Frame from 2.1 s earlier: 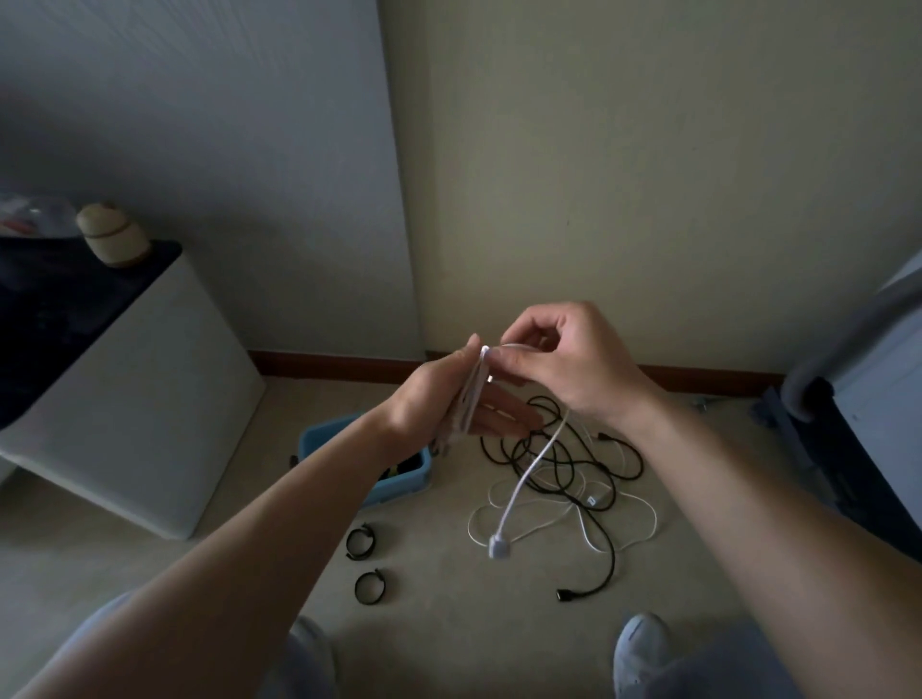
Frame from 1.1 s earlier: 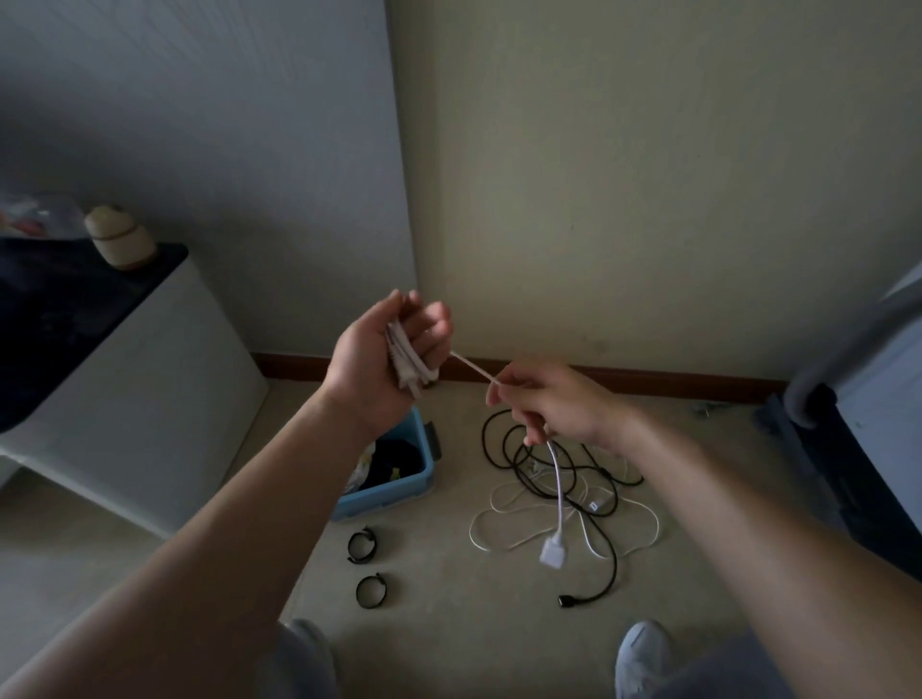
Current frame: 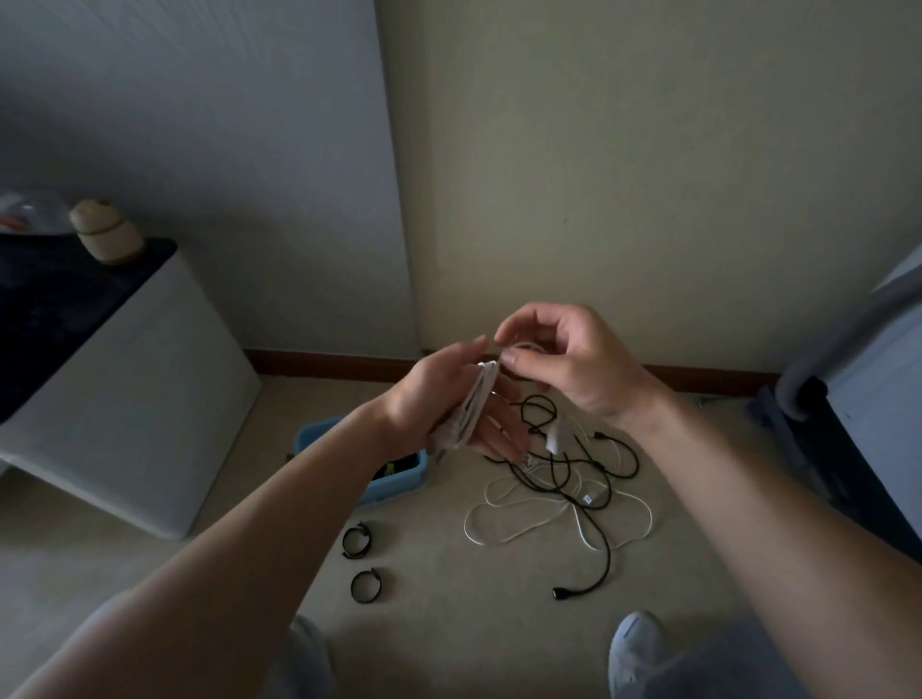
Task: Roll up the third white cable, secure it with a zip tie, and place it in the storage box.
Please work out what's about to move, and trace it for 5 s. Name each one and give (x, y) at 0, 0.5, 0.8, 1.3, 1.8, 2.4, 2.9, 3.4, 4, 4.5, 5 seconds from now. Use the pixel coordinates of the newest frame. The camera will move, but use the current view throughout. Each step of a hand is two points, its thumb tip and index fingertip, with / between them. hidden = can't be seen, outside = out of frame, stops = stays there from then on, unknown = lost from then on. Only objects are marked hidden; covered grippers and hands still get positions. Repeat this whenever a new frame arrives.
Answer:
white power cable with plug and socket: (473, 404) (471, 405) (478, 408) (465, 388) (428, 350) (445, 370) (433, 361) (424, 356) (357, 415) (335, 492) (335, 486)
left hand: (491, 342)/(519, 407) (510, 364)/(514, 398) (520, 371)/(523, 405) (503, 350)/(504, 379) (418, 290)/(450, 305) (433, 297)/(471, 320) (406, 295)/(451, 307) (447, 304)/(458, 325) (391, 407)/(375, 438) (358, 506)/(341, 526) (357, 499)/(341, 514)
right hand: (499, 356)/(500, 344) (526, 345)/(529, 342) (537, 336)/(544, 325) (512, 349)/(517, 350) (472, 379)/(455, 395) (468, 399)/(438, 398) (444, 376)/(448, 383) (427, 359)/(451, 389) (390, 447)/(385, 460) (403, 559)/(387, 547) (379, 607)/(378, 601)

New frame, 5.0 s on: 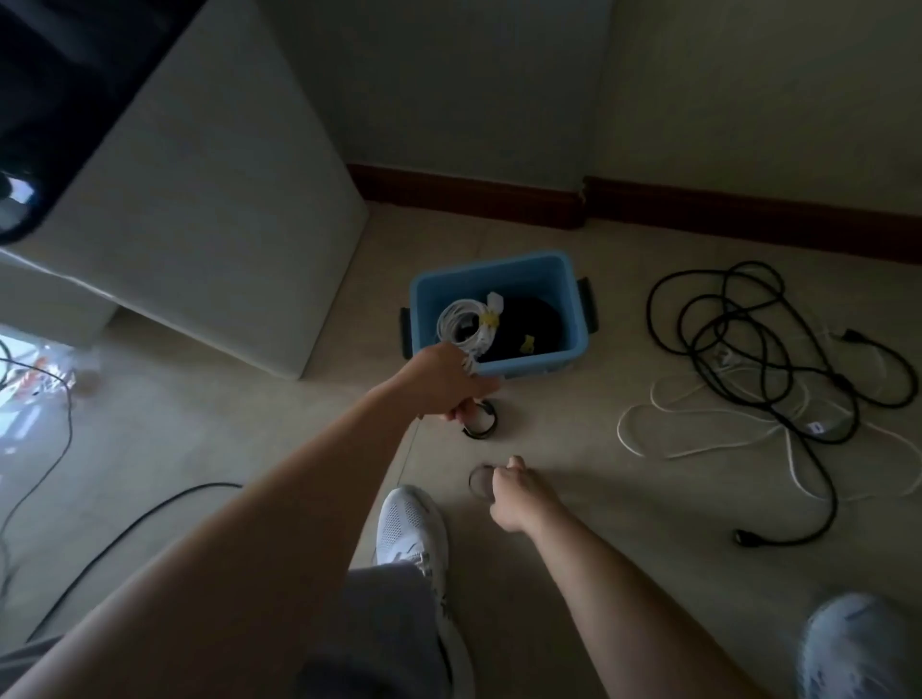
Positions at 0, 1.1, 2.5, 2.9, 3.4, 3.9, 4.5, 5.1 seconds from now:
white power cable with plug and socket: (465, 363) (706, 264) hidden outside outside hidden outside outside
black strap cable tie: (484, 483) outside hidden hidden hidden hidden hidden hidden
left hand: (495, 386)/(471, 399) (792, 281)/(767, 332) unknown
right hand: (507, 502)/(503, 491) (850, 280)/(832, 341) unknown

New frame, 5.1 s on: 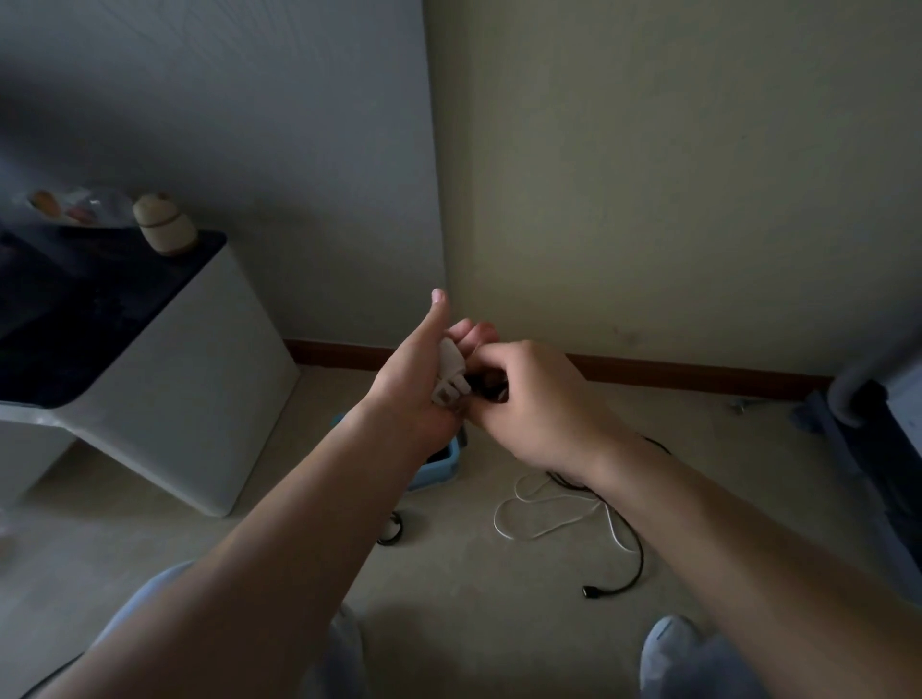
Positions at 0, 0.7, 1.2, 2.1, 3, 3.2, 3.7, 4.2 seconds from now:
white power cable with plug and socket: (451, 375) (462, 358) (487, 358) (483, 364) (503, 343) (505, 372) (507, 389) (501, 410)
black strap cable tie: (487, 383) (499, 369) (521, 401) (491, 386) (524, 360) (530, 365) (534, 382) (528, 396)
left hand: (447, 287)/(466, 327) (447, 301)/(485, 337) (469, 292)/(508, 350) (473, 312)/(526, 347) (507, 368)/(502, 349) (510, 378)/(494, 358) (494, 406)/(511, 392) (511, 404)/(524, 395)
right hand: (454, 396)/(447, 384) (456, 377)/(459, 388) (481, 385)/(481, 380) (468, 368)/(472, 385) (500, 346)/(500, 355) (496, 372)/(511, 393) (506, 389)/(510, 403) (509, 404)/(521, 416)

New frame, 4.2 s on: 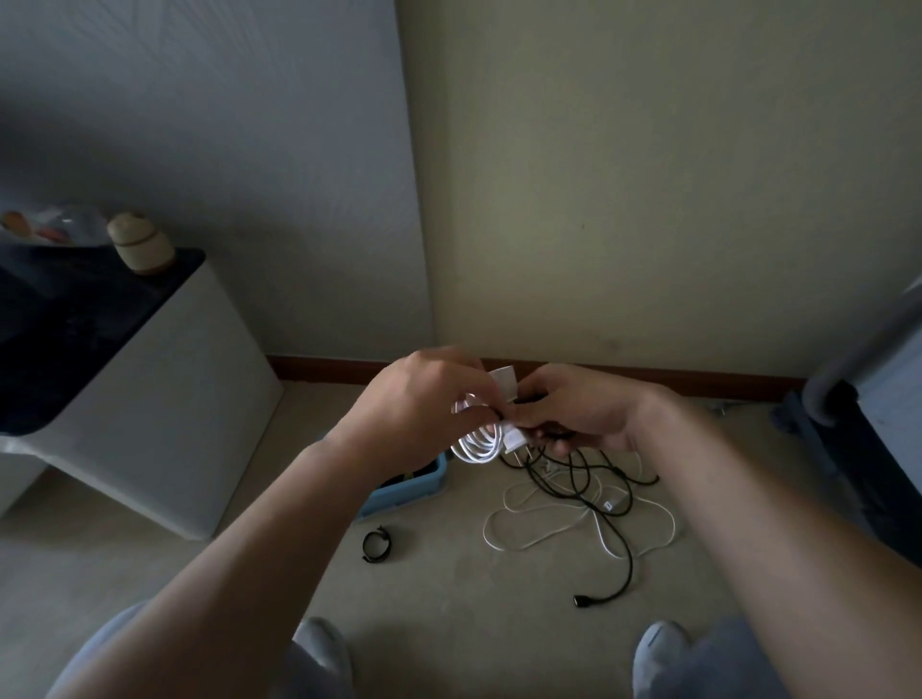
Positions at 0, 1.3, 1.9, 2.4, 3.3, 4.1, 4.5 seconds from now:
white power cable with plug and socket: (484, 424) (472, 445) (468, 459) (475, 437) (456, 412) (461, 382) (471, 389)
black strap cable tie: (510, 409) (505, 424) (486, 443) (475, 423) (456, 387) (461, 365) (472, 371)
left hand: (494, 418)/(507, 408) (500, 426)/(501, 387) (489, 430)/(480, 422) (486, 394)/(471, 390) (449, 383)/(464, 392) (452, 358)/(466, 359) (463, 364)/(475, 366)
right hand: (492, 418)/(505, 429) (503, 427)/(496, 430) (492, 424)/(487, 438) (490, 393)/(484, 401) (479, 400)/(459, 383) (466, 381)/(466, 380) (468, 386)/(473, 384)

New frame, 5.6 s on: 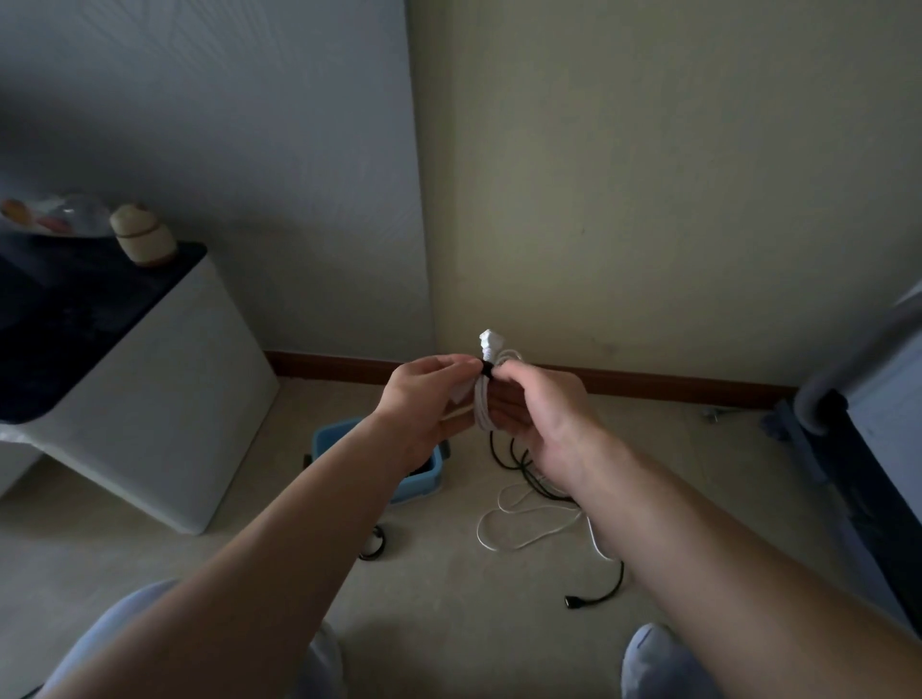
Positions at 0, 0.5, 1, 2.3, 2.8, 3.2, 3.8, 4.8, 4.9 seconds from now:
white power cable with plug and socket: (487, 383) (489, 385) (494, 399) (490, 382) (492, 379) (486, 376) (488, 380) (416, 395) (407, 396)
black strap cable tie: (487, 369) (483, 374) (492, 382) (502, 382) (502, 372) (492, 364) (490, 366) (415, 393) (404, 394)
left hand: (480, 367)/(481, 367) (477, 365)/(479, 370) (483, 376)/(486, 378) (481, 384)/(470, 373) (488, 369)/(483, 370) (480, 357)/(474, 361) (478, 363)/(478, 363) (405, 386)/(405, 387) (392, 389)/(393, 389)
right hand: (487, 371)/(483, 378) (477, 371)/(476, 375) (494, 380)/(488, 388) (491, 390)/(491, 376) (484, 377)/(483, 368) (493, 368)/(478, 366) (496, 372)/(503, 366) (409, 390)/(402, 385) (401, 390)/(393, 385)

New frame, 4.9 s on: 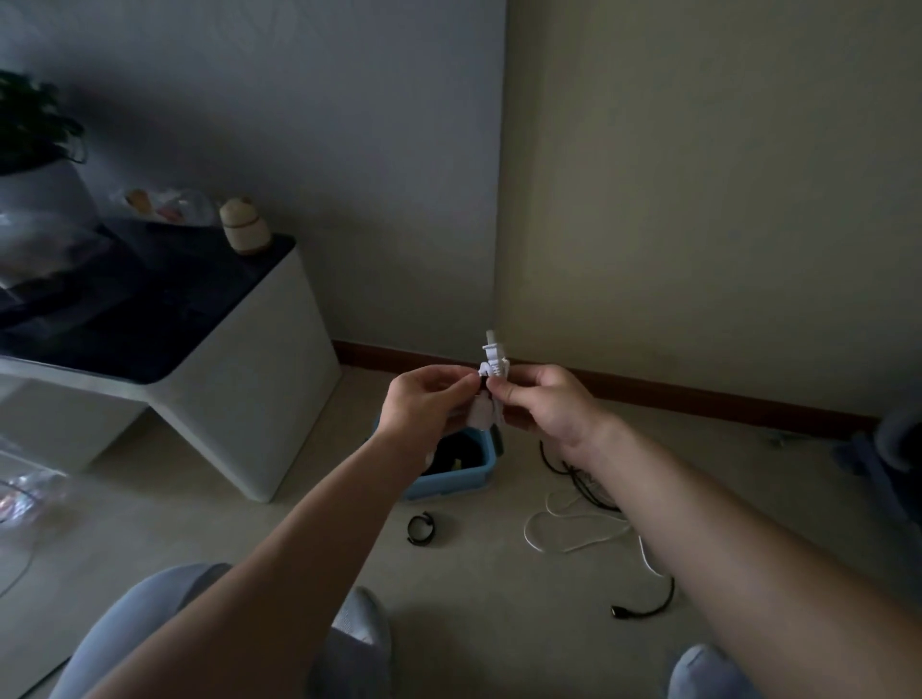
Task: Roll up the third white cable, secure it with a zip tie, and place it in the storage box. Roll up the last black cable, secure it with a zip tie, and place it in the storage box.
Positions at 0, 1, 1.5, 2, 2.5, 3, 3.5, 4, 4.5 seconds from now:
white power cable with plug and socket: (490, 386) (435, 407) (451, 433) (459, 455) (461, 456) (463, 456) (463, 456) (463, 456) hidden
black strap cable tie: (486, 385) (449, 404) (467, 433) (474, 449) (476, 450) (478, 452) (478, 452) (478, 452) hidden
long black cable: (592, 489) (592, 489) (592, 489) (592, 489) (592, 489) (592, 489) (592, 489) (612, 476) (630, 455)
left hand: (478, 379)/(478, 379) (424, 409)/(422, 412) (438, 430)/(435, 436) (436, 449)/(432, 439) (489, 439)/(487, 450) (582, 492)/(577, 491) (594, 472)/(589, 480) (602, 462)/(596, 462) (650, 395)/(633, 393)
right hand: (485, 381)/(476, 376) (445, 403)/(445, 405) (461, 429)/(463, 435) (479, 442)/(476, 437) (539, 452)/(535, 458) (651, 515)/(647, 516) (670, 482)/(678, 467) (663, 483)/(659, 474) (636, 378)/(635, 369)

